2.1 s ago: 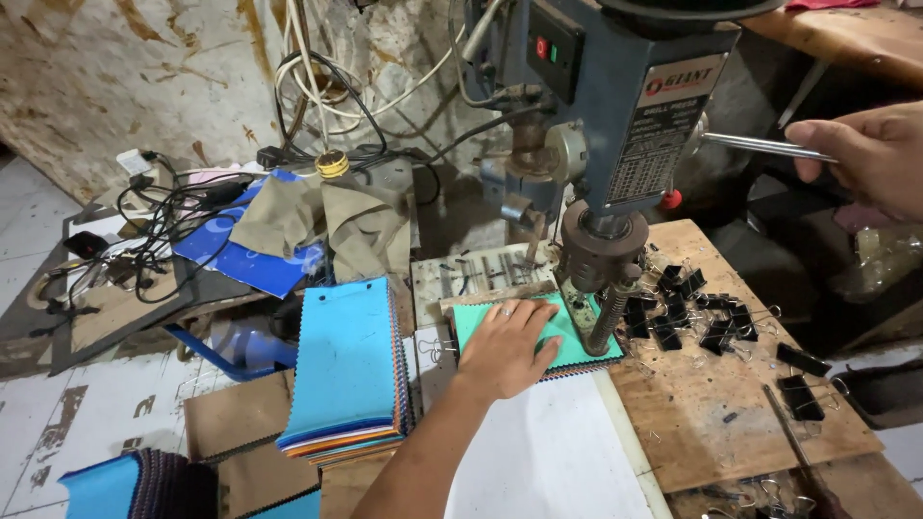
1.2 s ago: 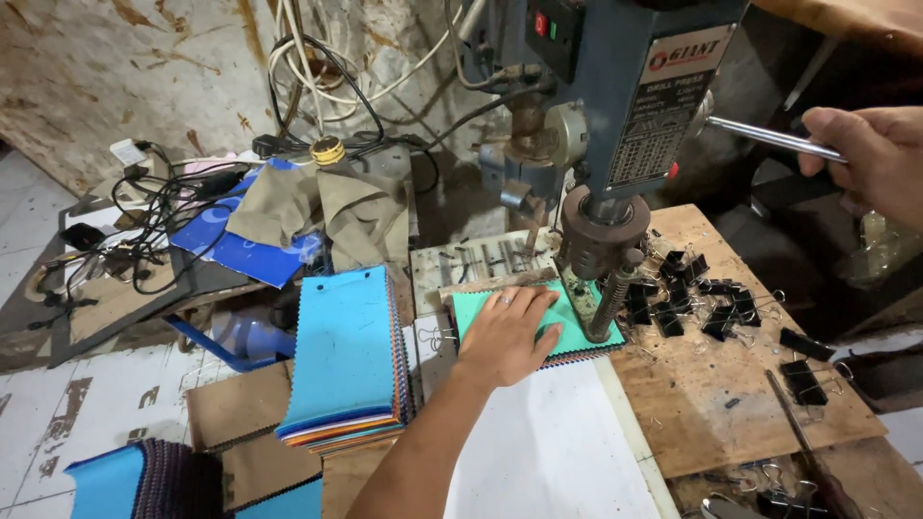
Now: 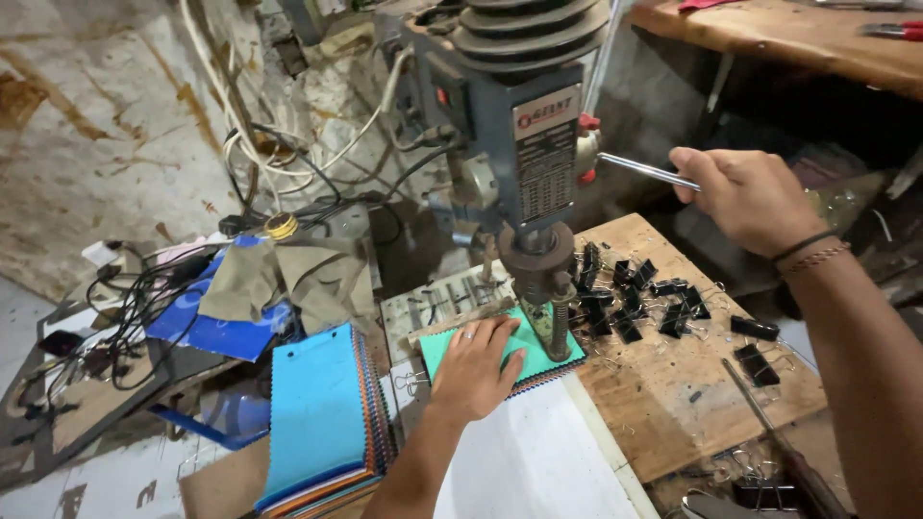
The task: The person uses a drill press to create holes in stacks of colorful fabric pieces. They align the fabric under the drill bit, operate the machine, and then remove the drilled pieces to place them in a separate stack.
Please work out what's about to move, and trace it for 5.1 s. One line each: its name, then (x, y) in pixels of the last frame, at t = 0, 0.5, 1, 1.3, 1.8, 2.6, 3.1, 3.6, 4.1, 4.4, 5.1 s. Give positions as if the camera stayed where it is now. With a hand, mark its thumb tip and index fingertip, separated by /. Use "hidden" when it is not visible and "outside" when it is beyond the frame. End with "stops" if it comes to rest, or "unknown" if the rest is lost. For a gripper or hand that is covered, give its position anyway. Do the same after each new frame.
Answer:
drill press feed handle with red knobs: (658, 173) (655, 177) (659, 178) (659, 179) (657, 182) (657, 183) (655, 187) (650, 186) (660, 178) (647, 180) (637, 181)
right hand: (679, 153)/(686, 207) (678, 155)/(683, 209) (681, 158)/(684, 208) (682, 163)/(680, 207) (682, 164)/(680, 214) (683, 168)/(678, 213) (681, 169)/(679, 224) (658, 182)/(686, 227) (629, 197)/(679, 211) (627, 181)/(706, 210) (638, 185)/(683, 225)

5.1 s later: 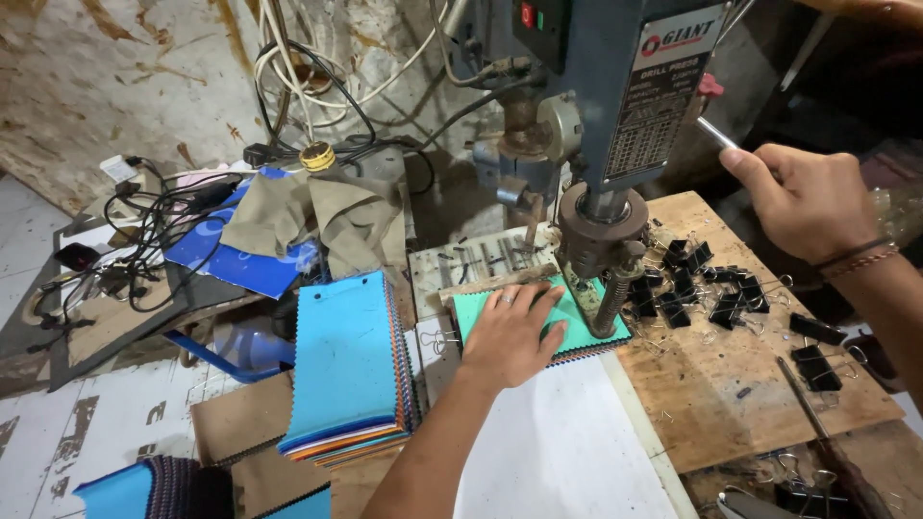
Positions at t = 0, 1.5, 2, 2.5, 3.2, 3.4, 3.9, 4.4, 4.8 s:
right hand: (730, 152)/(775, 204) (721, 165)/(772, 211) (717, 167)/(759, 210) (717, 165)/(758, 211) (716, 166)/(756, 214) (715, 166)/(755, 215) (714, 167)/(752, 214) stops

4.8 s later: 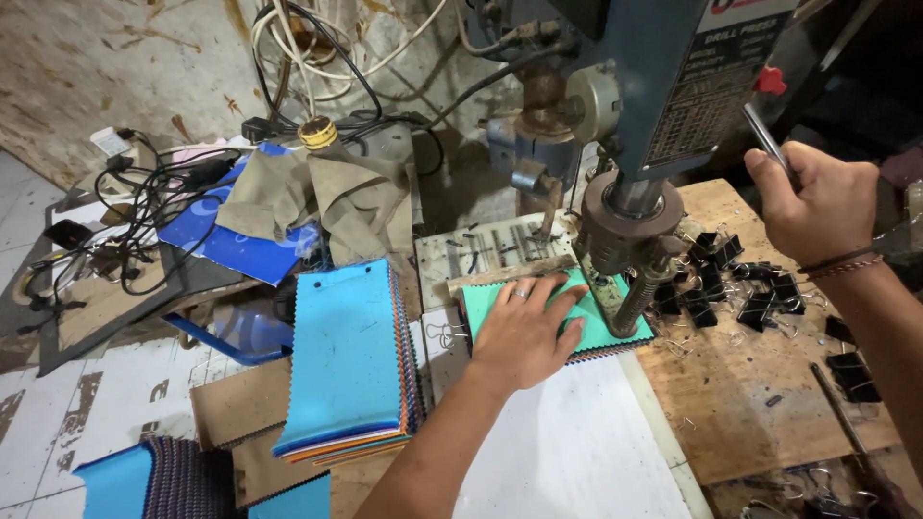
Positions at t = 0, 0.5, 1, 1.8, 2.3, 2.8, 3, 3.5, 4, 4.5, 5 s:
right hand: (754, 150)/(793, 202) (752, 151)/(791, 203) (746, 157)/(784, 208) (745, 153)/(775, 207) (745, 153)/(773, 205) (741, 153)/(775, 202) (743, 152)/(772, 202) (740, 145)/(760, 198) (736, 142)/(758, 189) stops

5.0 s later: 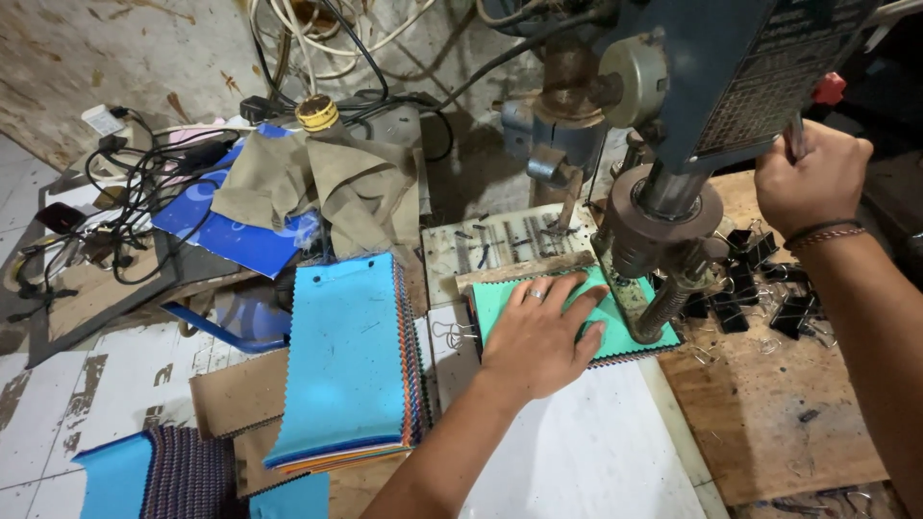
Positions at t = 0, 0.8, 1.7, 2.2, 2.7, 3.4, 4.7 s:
clipped fabric stack with green and blue faces: (575, 313) (576, 313) (575, 311) (576, 311) (572, 308) (566, 311) outside
drill press feed handle with red knobs: (798, 136) (795, 137) (788, 137) (820, 133) (889, 126) (811, 138) (811, 138)
screwdriver with dark brown handle: (898, 468) (898, 468) (898, 468) (898, 468) (898, 468) (898, 468) outside
left hand: (601, 323)/(602, 289) (602, 322)/(603, 289) (602, 321)/(602, 289) (602, 319)/(602, 287) (599, 314)/(599, 277) (521, 381)/(551, 322) (663, 479)/(576, 435)
right hand: (778, 135)/(810, 177) (773, 136)/(805, 171) (736, 112)/(797, 162) (808, 140)/(829, 187) outside outside outside

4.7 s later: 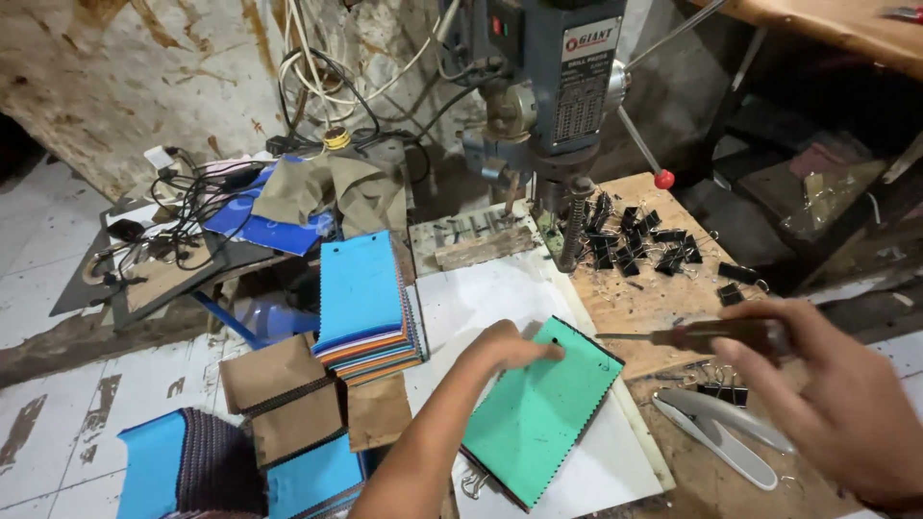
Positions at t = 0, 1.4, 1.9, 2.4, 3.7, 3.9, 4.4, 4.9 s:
clipped fabric stack with green and blue faces: (544, 409) (543, 426) (549, 427) (553, 428) (548, 427) (552, 430) (532, 430) (563, 433)
screwdriver with dark brown handle: (692, 336) (641, 393) (622, 398) (610, 390) (724, 374) stops
left hand: (565, 351)/(517, 347) (572, 374)/(557, 351) (577, 375)/(562, 350) (580, 376)/(572, 360) (577, 373)/(560, 349) (598, 404)/(560, 342) (604, 442)/(561, 369) (505, 399)/(499, 393)
right hand: (730, 353)/(733, 313) (653, 428)/(657, 380) (619, 428)/(617, 384) (607, 420)/(607, 373) (594, 372)/(591, 343) (585, 378)/(579, 381) (641, 381)/(609, 388) (619, 380)/(568, 401)

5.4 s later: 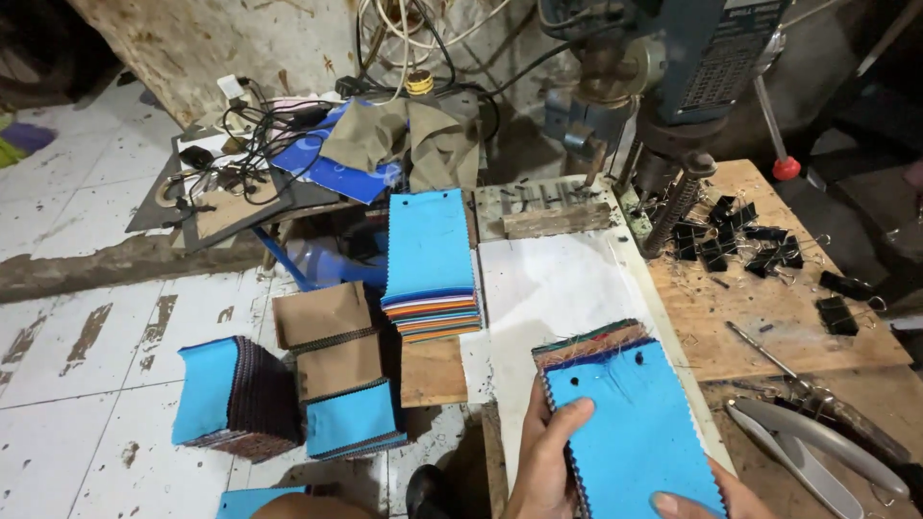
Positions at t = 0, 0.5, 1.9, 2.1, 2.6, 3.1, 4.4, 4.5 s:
clipped fabric stack with green and blue faces: (632, 437) (616, 413) (600, 406) (594, 412) (587, 414) stops
left hand: (585, 388)/(543, 369) (552, 339)/(562, 337) (611, 309)/(566, 304) (612, 299)/(567, 322) (584, 309)/(569, 320) (575, 312)/(539, 322) (565, 444)/(522, 401) (576, 473)/(533, 425)
right hand: (664, 464)/(673, 448) (624, 409)/(616, 399) (633, 448)/(658, 471) (630, 457)/(654, 469) (633, 452)/(653, 461) (635, 452)/(652, 453) (641, 449)/(646, 431) (635, 445)/(645, 432)

